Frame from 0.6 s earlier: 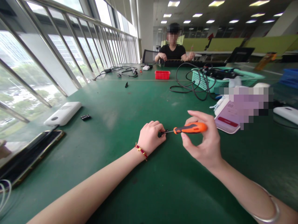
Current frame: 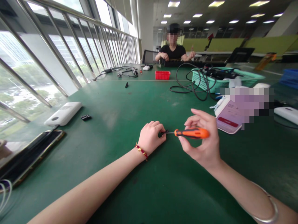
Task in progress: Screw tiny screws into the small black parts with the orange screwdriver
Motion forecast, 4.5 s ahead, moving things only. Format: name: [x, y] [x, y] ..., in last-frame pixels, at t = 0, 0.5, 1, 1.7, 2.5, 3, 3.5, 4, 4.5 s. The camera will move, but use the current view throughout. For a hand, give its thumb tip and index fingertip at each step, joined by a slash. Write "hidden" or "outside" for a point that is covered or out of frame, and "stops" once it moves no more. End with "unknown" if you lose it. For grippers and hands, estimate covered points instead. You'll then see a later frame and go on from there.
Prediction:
orange screwdriver: [188, 133] [190, 136] [191, 141] [190, 139] [188, 143] [180, 128] [179, 129] [177, 130] [184, 124]
right hand: [180, 136]/[190, 112] [180, 136]/[193, 110] [180, 135]/[185, 117] [181, 137]/[183, 124] [179, 140]/[175, 133] [175, 130]/[173, 127] [173, 134]/[170, 129] [172, 134]/[170, 131] [179, 126]/[176, 124]

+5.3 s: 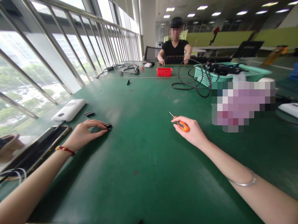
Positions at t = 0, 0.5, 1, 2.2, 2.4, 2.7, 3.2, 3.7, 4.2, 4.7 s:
orange screwdriver: [180, 123] [179, 123] [179, 124] [179, 123] [179, 123] [175, 128] [171, 129] stops
small black plastic part: [108, 126] [106, 126] [106, 126] [108, 126] [130, 130] [163, 132] stops
left hand: [108, 130]/[107, 130] [106, 128]/[104, 126] [106, 128]/[104, 126] [108, 128]/[106, 126] [131, 131]/[131, 130] [164, 133]/[164, 133] stops
right hand: [176, 127]/[172, 124] [175, 127]/[172, 124] [175, 127]/[172, 124] [175, 127]/[172, 124] [174, 127]/[172, 124] [170, 133]/[167, 128] [167, 133]/[166, 132] stops

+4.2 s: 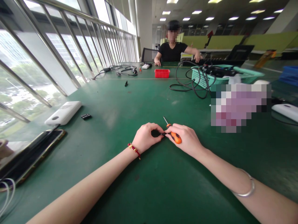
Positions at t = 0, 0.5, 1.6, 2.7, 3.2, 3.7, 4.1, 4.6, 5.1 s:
orange screwdriver: [173, 133] [172, 132] [172, 132] [196, 127] [193, 127] [192, 130] [192, 130] [192, 132] [192, 134]
right hand: [168, 135]/[166, 134] [166, 135]/[166, 134] [166, 135]/[166, 135] [189, 121]/[194, 128] [184, 123]/[189, 127] [182, 126]/[187, 117] [182, 126]/[189, 112] [181, 127]/[187, 116] [179, 130]/[183, 119]

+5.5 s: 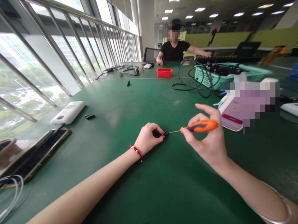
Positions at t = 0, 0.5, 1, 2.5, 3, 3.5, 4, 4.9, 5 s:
orange screwdriver: [194, 128] [195, 127] [196, 135] [194, 136] [195, 135] [191, 128] [189, 138] stops
right hand: [183, 130]/[192, 109] [183, 128]/[195, 109] [182, 130]/[190, 113] [182, 131]/[191, 113] [182, 129]/[188, 114] [184, 132]/[189, 129] [184, 140]/[187, 140] [182, 139]/[186, 138] [182, 138]/[186, 138]

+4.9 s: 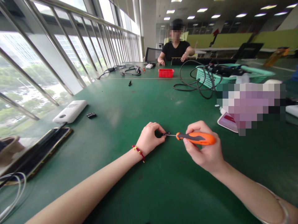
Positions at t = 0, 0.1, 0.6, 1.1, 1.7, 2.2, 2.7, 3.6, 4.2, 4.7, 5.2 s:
orange screwdriver: [190, 138] [190, 137] [190, 138] [186, 139] [186, 144] [186, 145] [185, 143] [199, 139] [176, 130] [177, 130] [176, 135]
right hand: [184, 139]/[189, 139] [184, 139]/[188, 138] [181, 139]/[189, 121] [177, 141]/[185, 122] [175, 144]/[179, 133] [176, 145]/[177, 133] [177, 143]/[179, 129] [190, 134]/[184, 132] [171, 135]/[169, 133] [172, 135]/[171, 133] [172, 140]/[170, 138]

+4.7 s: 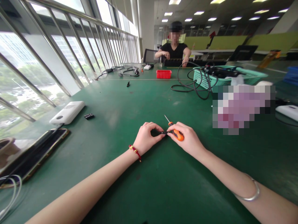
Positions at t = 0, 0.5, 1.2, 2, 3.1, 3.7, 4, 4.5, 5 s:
orange screwdriver: [175, 130] [173, 135] [183, 124] [182, 125] [180, 126] [179, 126] [175, 130] [174, 131] [182, 125]
small black plastic part: [164, 133] [164, 136] [164, 135] [152, 134] [108, 129] [126, 132] [166, 135] stops
left hand: [164, 134]/[163, 133] [163, 140]/[162, 140] [163, 140]/[163, 140] [150, 138]/[151, 139] [107, 131]/[104, 131] [126, 133]/[125, 133] [165, 137]/[164, 137] stops
right hand: [170, 135]/[168, 133] [170, 141]/[168, 138] [179, 126]/[177, 125] [178, 129]/[176, 127] [176, 131]/[173, 129] [175, 131]/[172, 128] [171, 135]/[169, 133] [170, 137]/[169, 136] [178, 129]/[177, 122]

